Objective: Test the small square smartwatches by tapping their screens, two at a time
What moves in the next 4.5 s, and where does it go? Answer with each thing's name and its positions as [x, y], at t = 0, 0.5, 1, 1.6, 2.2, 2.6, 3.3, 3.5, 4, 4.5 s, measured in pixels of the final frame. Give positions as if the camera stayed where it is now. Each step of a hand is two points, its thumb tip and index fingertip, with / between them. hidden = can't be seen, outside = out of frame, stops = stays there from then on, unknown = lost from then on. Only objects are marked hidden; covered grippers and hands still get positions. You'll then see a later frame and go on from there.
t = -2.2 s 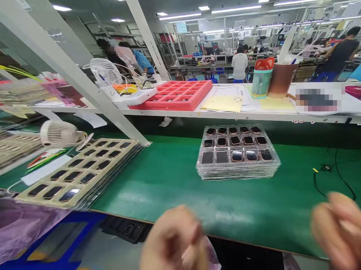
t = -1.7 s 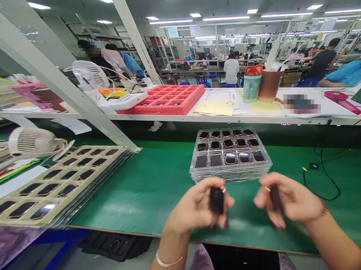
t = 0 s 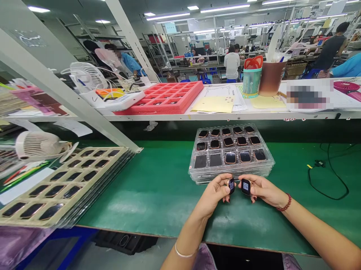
square rose-gold smartwatch: [231, 185] [233, 186] [233, 187] [230, 190] [200, 160] stops
square rose-gold smartwatch: [246, 186] [244, 189] [244, 189] [245, 191] [216, 157] stops
square rose-gold smartwatch: [230, 157] [230, 157] [230, 157] [230, 157] [230, 158] [230, 158] [234, 199] [237, 193] [233, 191] [237, 187]
square rose-gold smartwatch: [245, 156] [245, 156] [245, 156] [245, 156] [245, 156] [245, 155] [250, 192] [248, 187] [249, 195] [252, 184]
left hand: [231, 188]/[232, 177] [233, 189]/[232, 179] [234, 189]/[233, 180] [234, 194]/[234, 184] [201, 169]/[204, 154] [221, 163]/[226, 155] [240, 195]/[241, 193] [235, 196]/[241, 185] [237, 199]/[240, 187] [236, 188]/[240, 178]
right hand: [249, 191]/[239, 178] [248, 194]/[238, 181] [247, 196]/[238, 182] [245, 197]/[236, 184] [217, 171]/[211, 155] [240, 157]/[239, 154] [249, 191]/[244, 187] [253, 185]/[244, 177] [254, 198]/[242, 190] [256, 184]/[247, 179]

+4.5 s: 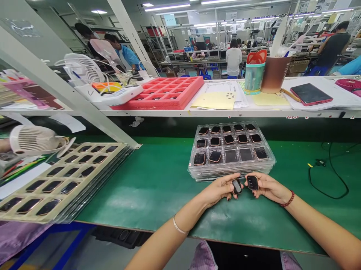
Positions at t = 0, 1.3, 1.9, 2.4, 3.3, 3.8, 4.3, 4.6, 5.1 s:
left hand: [237, 186]/[241, 176] [237, 189]/[240, 182] [238, 188]/[240, 183] [238, 187]/[240, 183] [236, 192]/[239, 183] [238, 186]/[239, 180] [237, 193]/[240, 182] [236, 190]/[240, 185] [237, 190]/[240, 186]
right hand: [257, 183]/[247, 177] [249, 185]/[245, 180] [248, 185]/[245, 182] [247, 185]/[245, 183] [247, 190]/[242, 182] [248, 185]/[243, 181] [248, 190]/[243, 179] [249, 187]/[243, 183] [248, 187]/[242, 184]

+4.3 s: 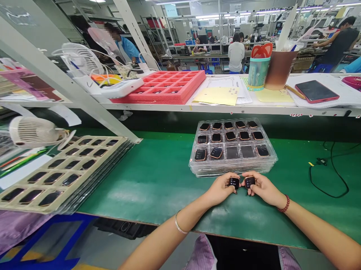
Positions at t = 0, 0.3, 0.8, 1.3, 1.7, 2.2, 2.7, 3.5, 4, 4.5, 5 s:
left hand: [237, 190]/[241, 178] [237, 186]/[240, 182] [237, 186]/[240, 183] [237, 186]/[241, 182] [235, 186]/[238, 179] [234, 188]/[238, 178] [235, 187]/[238, 178] [234, 188]/[238, 178] [235, 187]/[238, 178] [237, 185]/[239, 179] [237, 180]/[240, 181]
right hand: [248, 187]/[243, 176] [249, 184]/[243, 179] [249, 184]/[243, 181] [248, 184]/[243, 181] [248, 186]/[242, 177] [248, 187]/[242, 177] [248, 186]/[242, 177] [249, 188]/[242, 176] [249, 186]/[242, 179] [248, 186]/[242, 180] [249, 183]/[245, 185]

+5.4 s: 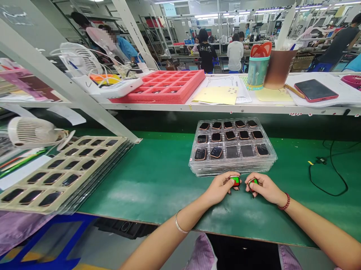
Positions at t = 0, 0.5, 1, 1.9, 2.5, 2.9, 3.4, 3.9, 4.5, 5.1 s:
square rose-gold smartwatch: [235, 181] [234, 181] [233, 182] [233, 181] [232, 180] [232, 181] [234, 180] [229, 172] [235, 182] [236, 182]
square rose-gold smartwatch: [253, 183] [250, 180] [251, 182] [249, 181] [248, 182] [248, 182] [250, 178] [256, 172] [252, 182] [252, 184]
left hand: [236, 180]/[240, 176] [236, 186]/[240, 175] [238, 185]/[240, 180] [235, 188]/[239, 177] [236, 186]/[239, 177] [233, 188]/[239, 177] [238, 192]/[239, 174] [224, 165]/[239, 175] [239, 187]/[240, 176] [239, 188]/[242, 176]
right hand: [248, 185]/[246, 184] [248, 187]/[244, 176] [248, 187]/[245, 183] [252, 187]/[243, 176] [250, 189]/[241, 178] [251, 189]/[241, 178] [251, 190]/[245, 170] [259, 168]/[247, 176] [249, 188]/[245, 179] [250, 189]/[244, 182]

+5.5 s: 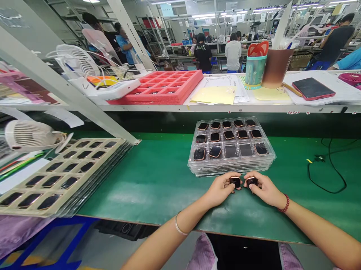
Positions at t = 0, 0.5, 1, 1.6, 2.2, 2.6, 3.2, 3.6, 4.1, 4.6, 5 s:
square rose-gold smartwatch: [235, 182] [235, 182] [235, 182] [235, 182] [257, 263] [241, 260] [228, 184] [230, 181] [223, 189] [212, 201] [234, 180]
square rose-gold smartwatch: [252, 182] [252, 182] [252, 183] [252, 183] [253, 181] [248, 186] [249, 180] [250, 176] [267, 189] [298, 212] [250, 178]
left hand: [238, 187]/[241, 176] [238, 189]/[241, 177] [237, 188]/[241, 177] [236, 191]/[241, 177] outside/[269, 268] outside/[253, 229] [234, 191]/[233, 176] [236, 190]/[235, 175] unknown
right hand: [250, 186]/[244, 180] [249, 186]/[244, 180] [250, 188]/[244, 181] [250, 189]/[245, 182] [249, 184]/[245, 178] [253, 182]/[243, 178] outside/[260, 242] [250, 180]/[244, 168] unknown

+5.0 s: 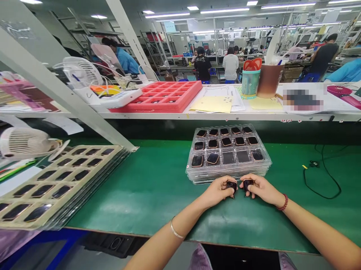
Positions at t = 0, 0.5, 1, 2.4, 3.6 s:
left hand: [235, 191]/[237, 185] [234, 194]/[236, 183] [234, 187]/[238, 177] [235, 195]/[237, 183] [233, 197]/[236, 183]
right hand: [246, 187]/[241, 181] [248, 191]/[240, 182] [247, 188]/[239, 177] [249, 196]/[240, 187] [247, 199]/[238, 185]

